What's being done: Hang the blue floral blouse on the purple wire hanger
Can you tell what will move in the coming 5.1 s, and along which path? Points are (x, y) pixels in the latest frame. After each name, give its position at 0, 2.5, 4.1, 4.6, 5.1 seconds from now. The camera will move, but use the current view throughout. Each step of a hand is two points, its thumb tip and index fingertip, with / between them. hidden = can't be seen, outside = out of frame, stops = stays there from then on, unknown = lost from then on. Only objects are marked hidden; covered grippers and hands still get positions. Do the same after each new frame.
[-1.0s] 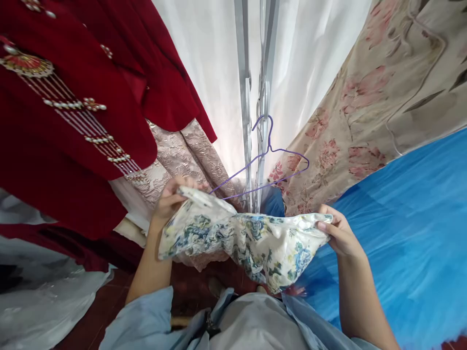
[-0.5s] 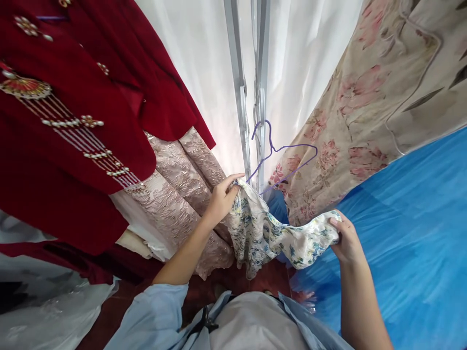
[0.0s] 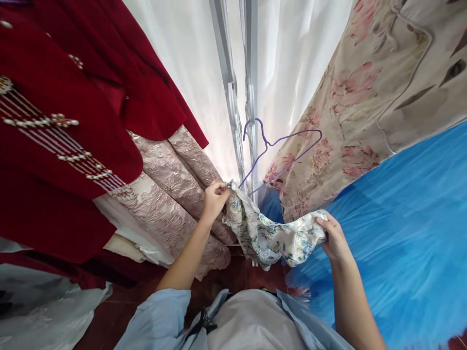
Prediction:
blue floral blouse: (271, 236) (260, 207) (241, 212) (255, 216) (256, 213)
purple wire hanger: (270, 156) (270, 156) (214, 162) (240, 161) (240, 161)
left hand: (232, 188)/(226, 192) (199, 191)/(205, 189) unknown
right hand: (315, 217)/(315, 219) (336, 177)/(328, 187) (163, 205)/(173, 201) (189, 194)/(195, 195) (254, 256)/(253, 254)

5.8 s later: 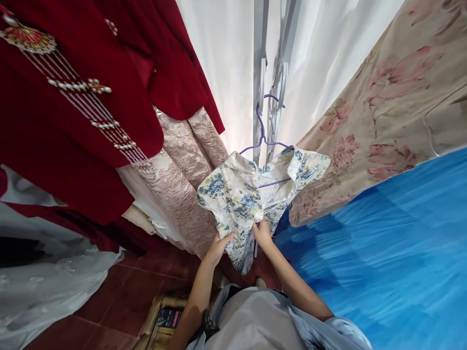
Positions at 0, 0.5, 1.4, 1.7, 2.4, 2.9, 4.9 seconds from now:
blue floral blouse: (252, 199) (251, 199) (254, 196) (251, 195) (260, 194) (262, 195) (314, 267)
left hand: (236, 234)/(234, 227) (244, 232)/(244, 241) (256, 228)/(256, 230) unknown
right hand: (253, 223)/(252, 221) (251, 231)/(253, 243) (264, 171)/(259, 180) (265, 163)/(258, 173) (266, 179)/(264, 189) (257, 223)/(259, 232) (373, 240)/(352, 238)

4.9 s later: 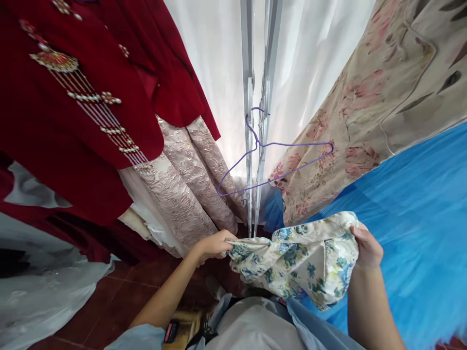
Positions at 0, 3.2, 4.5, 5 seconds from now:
blue floral blouse: (299, 258) (261, 199) (196, 268) (255, 225)
purple wire hanger: (263, 156) (263, 156) (227, 205) (279, 167)
right hand: (347, 228)/(331, 229) (321, 176)/(310, 173) (266, 222)/(259, 214) (312, 189)/(310, 197)

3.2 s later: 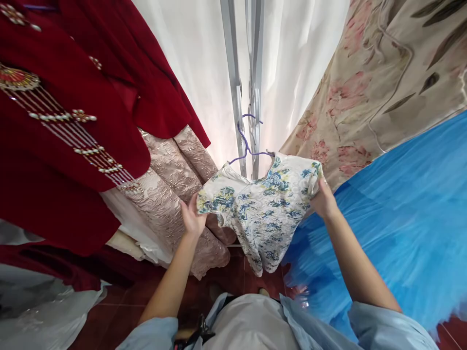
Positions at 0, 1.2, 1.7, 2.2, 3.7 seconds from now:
blue floral blouse: (261, 206) (202, 293) (258, 236) (250, 214) (253, 199)
purple wire hanger: (249, 156) (228, 219) (277, 172) (257, 160) (257, 157)
right hand: (318, 177)/(306, 174) (269, 232)/(261, 223) (311, 193)/(310, 200) (282, 170)/(283, 175) (255, 220)/(256, 211)

